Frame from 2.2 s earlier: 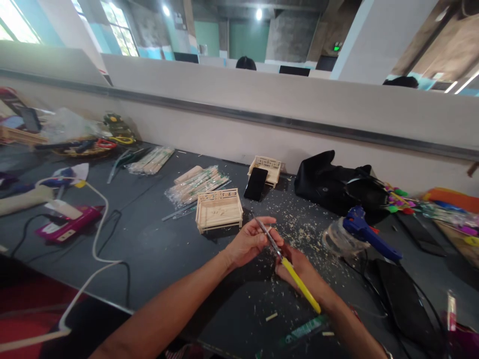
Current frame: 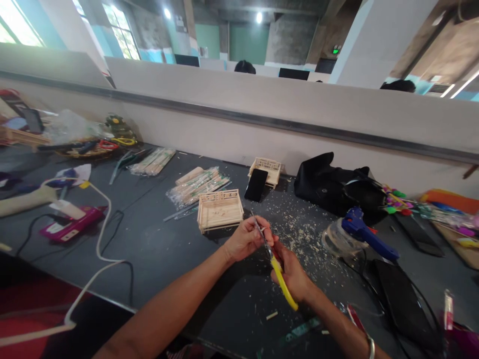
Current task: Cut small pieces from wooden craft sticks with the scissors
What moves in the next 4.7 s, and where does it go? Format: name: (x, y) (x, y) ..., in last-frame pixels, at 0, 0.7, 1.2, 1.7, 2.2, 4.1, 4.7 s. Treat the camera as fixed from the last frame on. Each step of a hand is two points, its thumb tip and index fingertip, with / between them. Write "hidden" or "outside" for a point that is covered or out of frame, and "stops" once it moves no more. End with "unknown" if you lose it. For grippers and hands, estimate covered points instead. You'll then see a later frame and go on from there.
small wooden craft stick piece: (262, 229) (268, 224) (269, 227) (272, 229) (272, 232) (264, 234) (269, 228)
left hand: (260, 235)/(266, 228) (268, 226)/(264, 224) (266, 231)/(265, 240) (267, 234)/(264, 243) (268, 235)/(262, 244) (261, 240)/(265, 234) (267, 227)/(265, 237)
right hand: (273, 275)/(259, 245) (272, 266)/(268, 231) (275, 269)/(271, 229) (277, 278)/(270, 231) unknown

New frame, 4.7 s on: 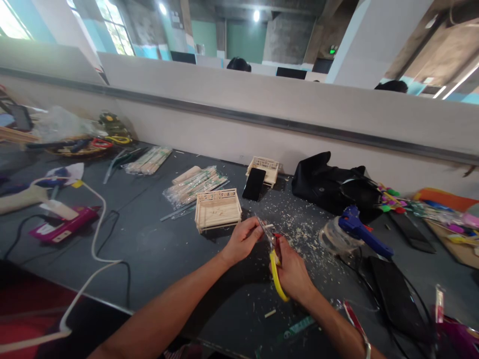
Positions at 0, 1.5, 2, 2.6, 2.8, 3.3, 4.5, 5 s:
scissors with red and yellow handles: (273, 251) (283, 244) stops
small wooden craft stick piece: (267, 226) hidden hidden (277, 218) (277, 220) hidden hidden hidden
left hand: (266, 226)/(263, 235) (279, 214)/(277, 228) (281, 213)/(276, 230) (279, 218)/(281, 217) (279, 219)/(282, 218) (270, 222)/(277, 223) (278, 216)/(274, 235) (277, 218)/(271, 235)
right hand: (273, 262)/(268, 243) (273, 266)/(275, 260) (273, 265)/(275, 259) (273, 268)/(274, 254) (266, 266)/(269, 255) (284, 281)/(265, 269) (290, 277)/(275, 269) (292, 279)/(278, 273)

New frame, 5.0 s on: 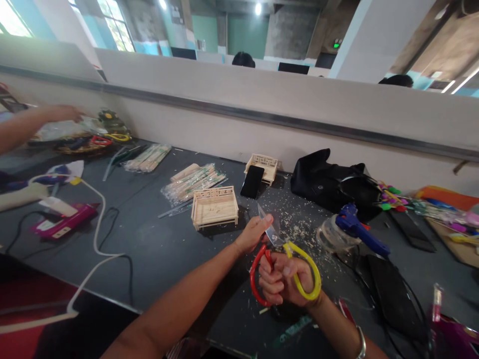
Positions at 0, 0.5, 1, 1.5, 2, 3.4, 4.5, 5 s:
left hand: (273, 216)/(268, 233) (274, 213)/(266, 232) (267, 211)/(269, 230) (272, 212)/(271, 221) (275, 223)/(268, 224) (269, 226)/(267, 231) stops
right hand: (287, 277)/(273, 271) (283, 276)/(270, 267) (288, 275)/(276, 268) (273, 272)/(269, 265) (278, 255)/(276, 240) (278, 262)/(272, 242) stops

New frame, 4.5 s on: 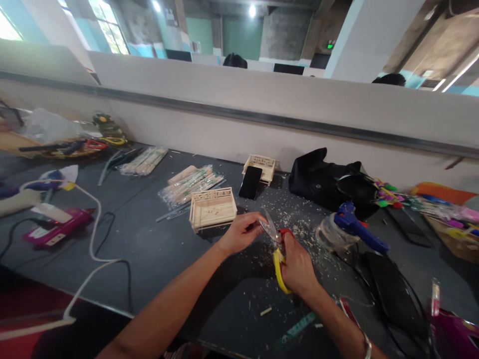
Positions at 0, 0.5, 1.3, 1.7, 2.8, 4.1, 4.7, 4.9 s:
right hand: (282, 260)/(277, 245) (281, 262)/(274, 244) (283, 258)/(278, 245) (282, 259)/(278, 245) (279, 259)/(277, 246) (287, 249)/(284, 240) stops

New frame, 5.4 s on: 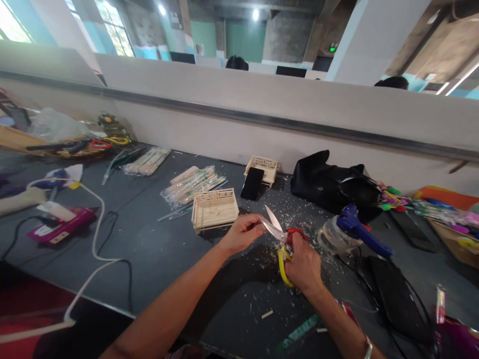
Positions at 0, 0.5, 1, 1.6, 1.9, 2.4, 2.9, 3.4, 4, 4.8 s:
small wooden craft stick piece: hidden hidden hidden hidden (266, 228) (263, 220) hidden hidden hidden (268, 214)
left hand: (270, 225)/(270, 231) (268, 230)/(265, 234) (268, 229)/(263, 233) (265, 228)/(261, 232) (269, 227)/(265, 232) (263, 220)/(260, 224) (209, 209)/(211, 212) (257, 227)/(257, 216) (264, 228)/(261, 220) (271, 216)/(265, 214)
right hand: (287, 251)/(286, 244) (287, 254)/(285, 245) (287, 253)/(285, 244) (283, 255)/(283, 250) (288, 249)/(285, 243) (285, 248)/(283, 239) (286, 248)/(285, 244) (285, 246)/(284, 243) (285, 247)/(284, 243) (284, 249)/(280, 236)

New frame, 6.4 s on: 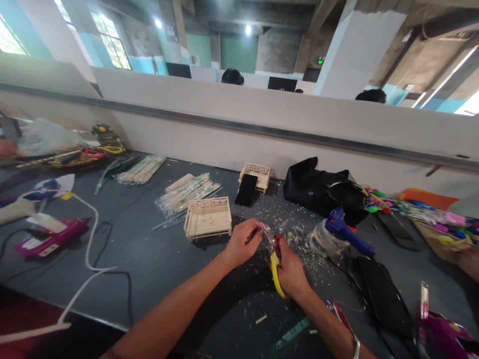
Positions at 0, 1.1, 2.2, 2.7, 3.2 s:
left hand: (262, 230)/(265, 235) (264, 228)/(261, 240) (260, 225)/(271, 224) (273, 222)/(274, 227) (271, 222)/(272, 226)
right hand: (275, 263)/(270, 243) (270, 263)/(267, 246) (270, 273)/(266, 263) (264, 266)/(265, 261) (262, 261)/(264, 256)

